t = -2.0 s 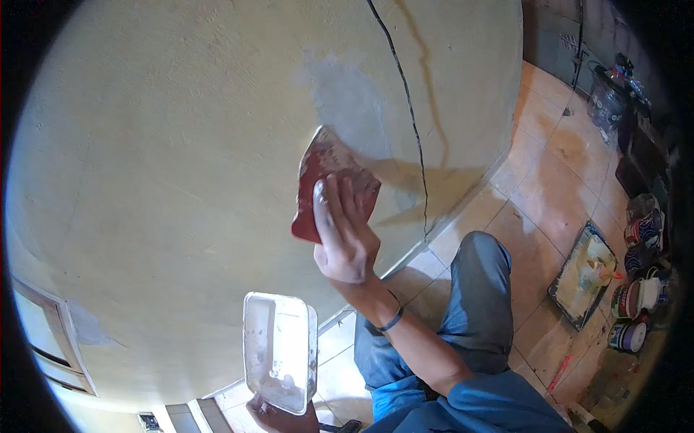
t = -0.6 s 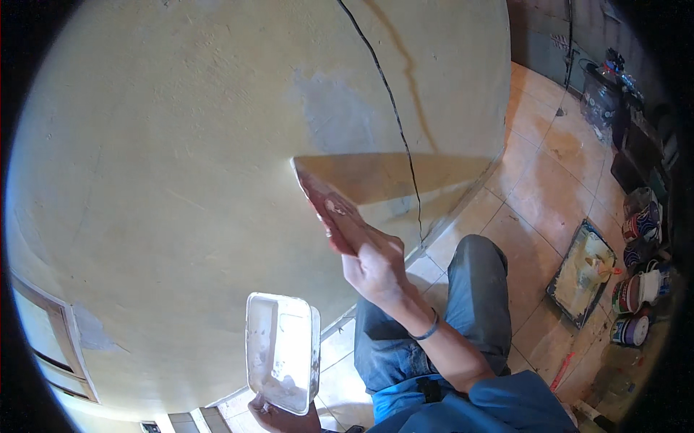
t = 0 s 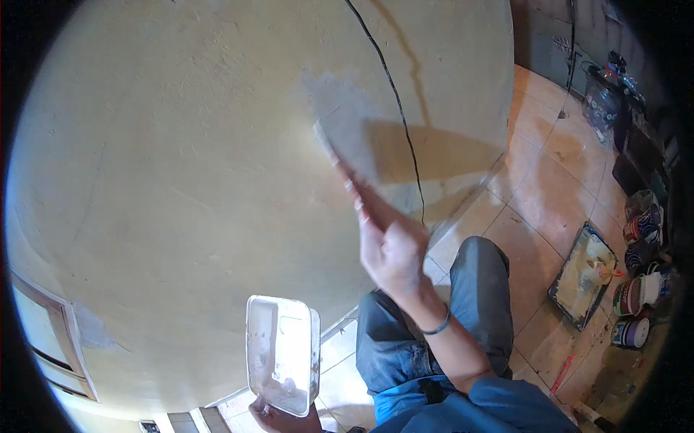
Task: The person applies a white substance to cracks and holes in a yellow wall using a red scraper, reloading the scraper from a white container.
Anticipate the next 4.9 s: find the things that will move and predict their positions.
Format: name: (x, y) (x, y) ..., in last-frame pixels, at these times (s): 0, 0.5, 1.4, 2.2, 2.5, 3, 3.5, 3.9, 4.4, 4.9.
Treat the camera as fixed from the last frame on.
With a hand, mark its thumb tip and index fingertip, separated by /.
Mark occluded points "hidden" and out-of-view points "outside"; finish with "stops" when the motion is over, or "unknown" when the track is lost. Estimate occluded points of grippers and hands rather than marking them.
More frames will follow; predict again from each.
red scraper: (350, 182) (369, 157) (341, 184) (339, 178) (372, 142) (373, 171) (368, 211) (395, 124) (402, 219) (367, 221)
left hand: (254, 399)/(262, 373) (252, 398)/(263, 375) (254, 397)/(264, 370) (294, 390)/(267, 381) (251, 398)/(263, 373) (251, 398)/(260, 371) (266, 396)/(258, 370) (249, 397)/(261, 369) (274, 394)/(265, 369) (252, 394)/(263, 370)
right hand: (362, 203)/(359, 179) (381, 184)/(379, 160) (360, 206)/(355, 176) (343, 214)/(333, 177) (368, 177)/(372, 144) (381, 198)/(377, 171) (382, 233)/(379, 206) (403, 160)/(401, 137) (408, 233)/(407, 222) (376, 247)/(376, 226)

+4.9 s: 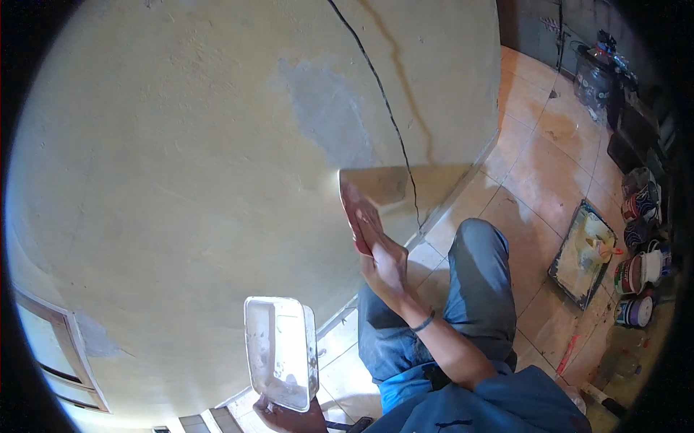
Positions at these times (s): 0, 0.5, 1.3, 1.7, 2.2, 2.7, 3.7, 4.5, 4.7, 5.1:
red scraper: (357, 210) (427, 226) (425, 213) (443, 195) (434, 197) (413, 181) (459, 206) (460, 94) (468, 141) (446, 156)
white plastic container: (281, 353) (314, 320) (361, 309) (399, 256) (389, 272) (392, 272) (407, 279) (360, 266) (352, 273) (328, 297)
left hand: (258, 395)/(267, 369) (279, 363)/(294, 343) (328, 360)/(337, 334) (370, 300)/(375, 273) (355, 314)/(364, 286) (359, 304)/(364, 277) (370, 304)/(373, 275) (326, 317)/(337, 295) (320, 324)/(330, 304) (308, 343)/(311, 324)
right hand: (368, 235)/(366, 214) (449, 222)/(439, 212) (447, 227)/(448, 206) (458, 203)/(441, 194) (457, 212)/(436, 200) (427, 174)/(410, 160) (442, 203)/(433, 185) (466, 80)/(427, 57) (484, 141)/(477, 122) (454, 168)/(453, 158)

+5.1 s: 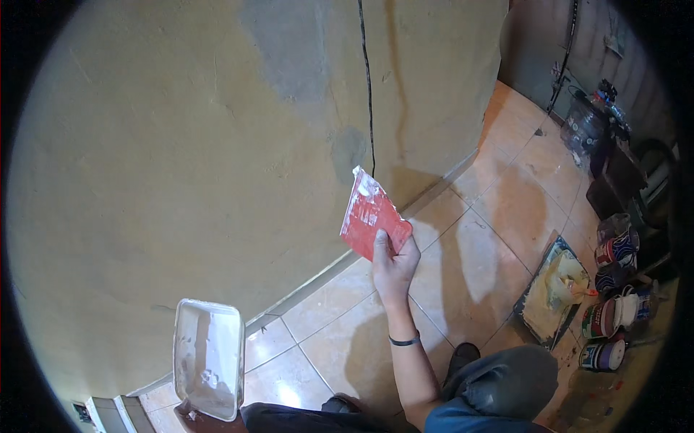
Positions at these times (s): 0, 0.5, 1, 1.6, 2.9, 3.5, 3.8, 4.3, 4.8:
red scraper: (372, 216) (332, 198) (327, 195) (368, 196) (341, 222) (350, 190) (319, 190) (341, 198) (352, 226)
right hand: (380, 232)/(382, 219) (318, 226)/(323, 195) (327, 225)/(331, 199) (371, 214)/(373, 203) (340, 241)/(345, 215) (338, 213)/(347, 188) (308, 219)/(313, 182) (370, 197)/(366, 185) (375, 233)/(375, 220)

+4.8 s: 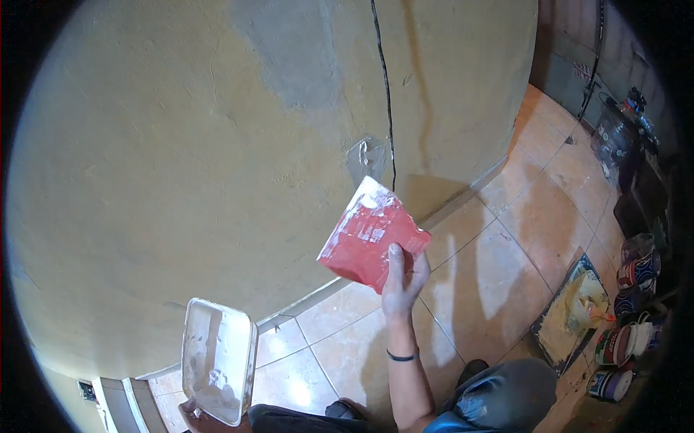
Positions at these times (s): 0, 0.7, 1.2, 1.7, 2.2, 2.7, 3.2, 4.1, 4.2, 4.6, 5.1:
red scraper: (371, 236) (361, 203) (341, 193) (344, 192) (342, 203) (385, 182) (385, 192) (371, 201) (379, 183) (370, 186) (365, 223)
left hand: (185, 399)/(197, 378) (183, 400)/(194, 380) (180, 400)/(192, 377) (183, 399)/(194, 381) (183, 399)/(195, 380) (184, 400)/(195, 378) (184, 400)/(195, 377) (185, 400)/(196, 382) (203, 399)/(196, 386) (183, 400)/(195, 379) (192, 402)/(204, 375)
right hand: (395, 245)/(396, 231) (352, 233)/(360, 209) (325, 229)/(332, 195) (341, 230)/(341, 207) (344, 244)/(345, 217) (373, 212)/(379, 191) (372, 225)/(376, 206) (364, 231)/(368, 209) (365, 221)/(371, 198) (361, 226)/(367, 200) (397, 230)/(391, 219)

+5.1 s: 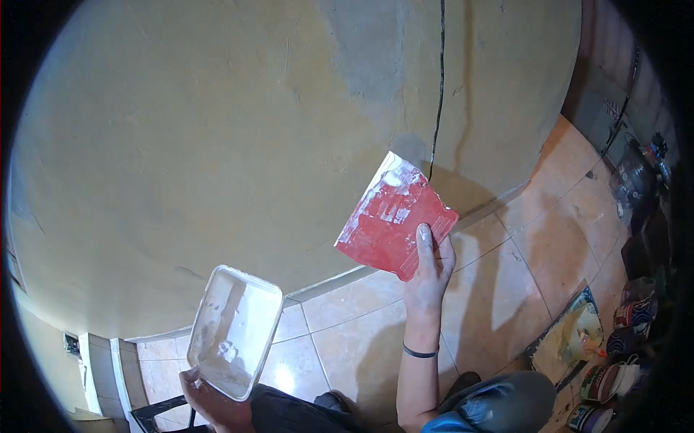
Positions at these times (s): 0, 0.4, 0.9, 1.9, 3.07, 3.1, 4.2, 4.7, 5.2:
red scraper: (393, 216) (392, 218) (359, 222) (295, 87) (323, 248) (321, 254) (281, 317) (365, 241) (415, 234)
white plastic container: (235, 331) (269, 322) (264, 301) (292, 331) (278, 329) (277, 332) (274, 358) (254, 315) (300, 286)
left hand: (187, 370)/(204, 343) (186, 378)/(207, 343) (181, 366)/(201, 317) (209, 371)/(228, 334) (221, 355)/(239, 304) (223, 355)/(241, 303) (221, 351)/(243, 300) (190, 353)/(226, 309) (227, 331)/(263, 293)
right hand: (422, 228)/(417, 217) (430, 248)/(422, 235) (398, 246)/(373, 223) (296, 49)/(294, 31) (301, 185)/(306, 160) (297, 192)/(302, 165) (273, 269)/(266, 234) (346, 184)/(331, 178) (427, 194)/(411, 165)

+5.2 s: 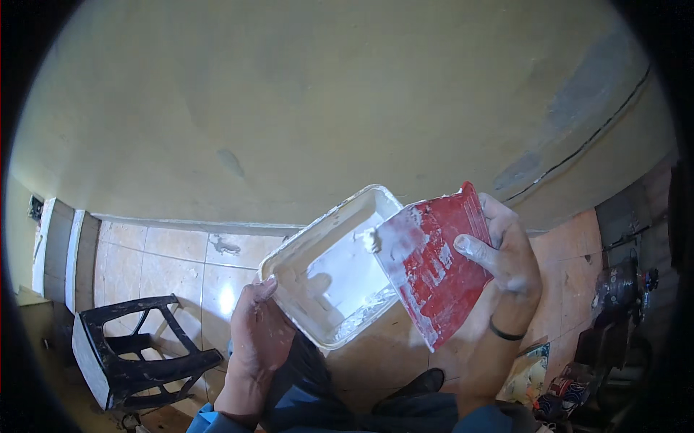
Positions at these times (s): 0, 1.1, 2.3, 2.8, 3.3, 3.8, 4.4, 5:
red scraper: (434, 262) (454, 196) (478, 222) (455, 219) (466, 218) (461, 231) (449, 224) (458, 223)
white plastic container: (336, 266) (246, 255) (259, 262) (254, 261) (251, 261) (249, 259) (257, 265) (250, 261)
left hand: (267, 283)/(301, 259) (182, 289)/(199, 261) (196, 292)/(208, 257) (190, 289)/(207, 259) (186, 287)/(206, 268) (183, 287)/(202, 266) (192, 290)/(212, 262) (193, 289)/(206, 271)
right hand: (455, 240)/(453, 210) (425, 204)/(458, 191) (467, 236)/(471, 227) (444, 236)/(463, 221) (451, 231)/(464, 219) (460, 242)/(454, 236) (437, 234)/(453, 223) (446, 232)/(463, 218)

